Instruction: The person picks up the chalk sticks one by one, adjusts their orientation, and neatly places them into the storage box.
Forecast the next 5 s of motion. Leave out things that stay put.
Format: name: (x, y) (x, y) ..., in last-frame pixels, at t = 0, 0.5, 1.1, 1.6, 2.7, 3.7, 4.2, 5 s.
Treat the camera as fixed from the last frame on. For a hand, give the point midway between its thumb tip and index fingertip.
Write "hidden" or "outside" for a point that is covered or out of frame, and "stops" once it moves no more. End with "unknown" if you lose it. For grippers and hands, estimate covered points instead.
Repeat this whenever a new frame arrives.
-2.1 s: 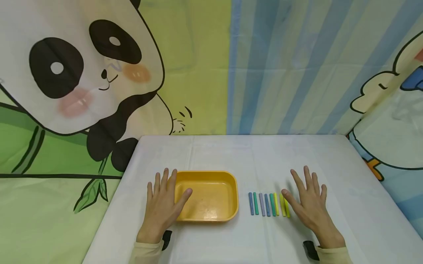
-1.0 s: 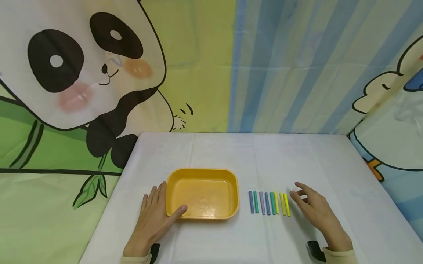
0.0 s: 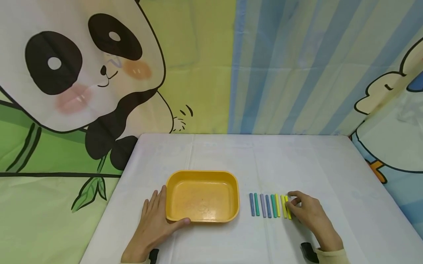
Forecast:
yellow chalk stick: (288, 208) (288, 207) (289, 207) (289, 208) (269, 190) (244, 184) (228, 186) (209, 187)
right hand: (286, 201) (285, 200) (287, 203) (288, 203) (269, 185) (242, 179) (226, 182) (206, 183)

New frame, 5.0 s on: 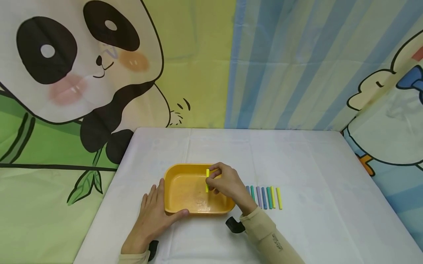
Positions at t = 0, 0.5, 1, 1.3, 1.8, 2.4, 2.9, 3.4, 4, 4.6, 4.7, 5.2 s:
yellow chalk stick: (208, 180) (197, 184) (189, 186) (186, 188) (184, 191) (182, 192) (175, 192) stops
right hand: (205, 177) (195, 181) (186, 183) (182, 185) (180, 188) (181, 187) (182, 187) (185, 184) (191, 184) (202, 181) (205, 180) (215, 180)

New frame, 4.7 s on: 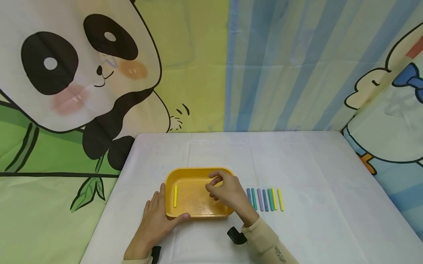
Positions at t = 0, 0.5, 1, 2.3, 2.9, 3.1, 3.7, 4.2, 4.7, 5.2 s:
right hand: (205, 183) (215, 182) (229, 180) (257, 185) (272, 188) (278, 189) (282, 192) (282, 194) stops

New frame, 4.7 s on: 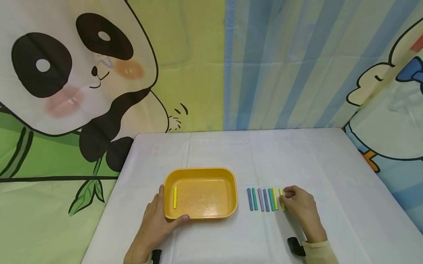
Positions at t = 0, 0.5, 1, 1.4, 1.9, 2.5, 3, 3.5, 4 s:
pale yellow chalk stick: (282, 199) (281, 199) (281, 199) (279, 197) (271, 194) (252, 189) (238, 187) (227, 186) (216, 185)
right hand: (282, 196) (281, 196) (282, 196) (279, 193) (271, 190) (250, 185) (235, 184) (224, 183) (213, 182)

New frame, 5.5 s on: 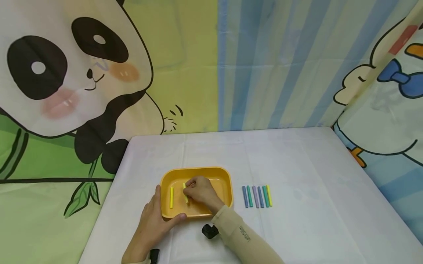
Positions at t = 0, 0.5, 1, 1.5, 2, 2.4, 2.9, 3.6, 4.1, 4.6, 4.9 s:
right hand: (182, 191) (179, 191) (177, 193) (176, 194) (178, 192) (181, 190) (186, 184) (203, 178) (218, 175) (237, 175) (247, 175)

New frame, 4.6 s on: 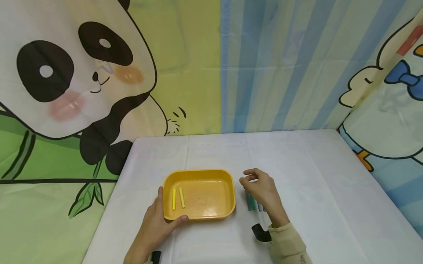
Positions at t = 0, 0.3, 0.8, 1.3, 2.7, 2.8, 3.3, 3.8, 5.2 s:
yellow chalk stick: (273, 199) (273, 199) (273, 199) (273, 199) (273, 198) (272, 198) (272, 198) (273, 198) (253, 188)
right hand: (240, 177) (250, 178) (260, 180) (269, 184) (272, 193) (272, 194) (272, 194) (272, 194) (251, 182)

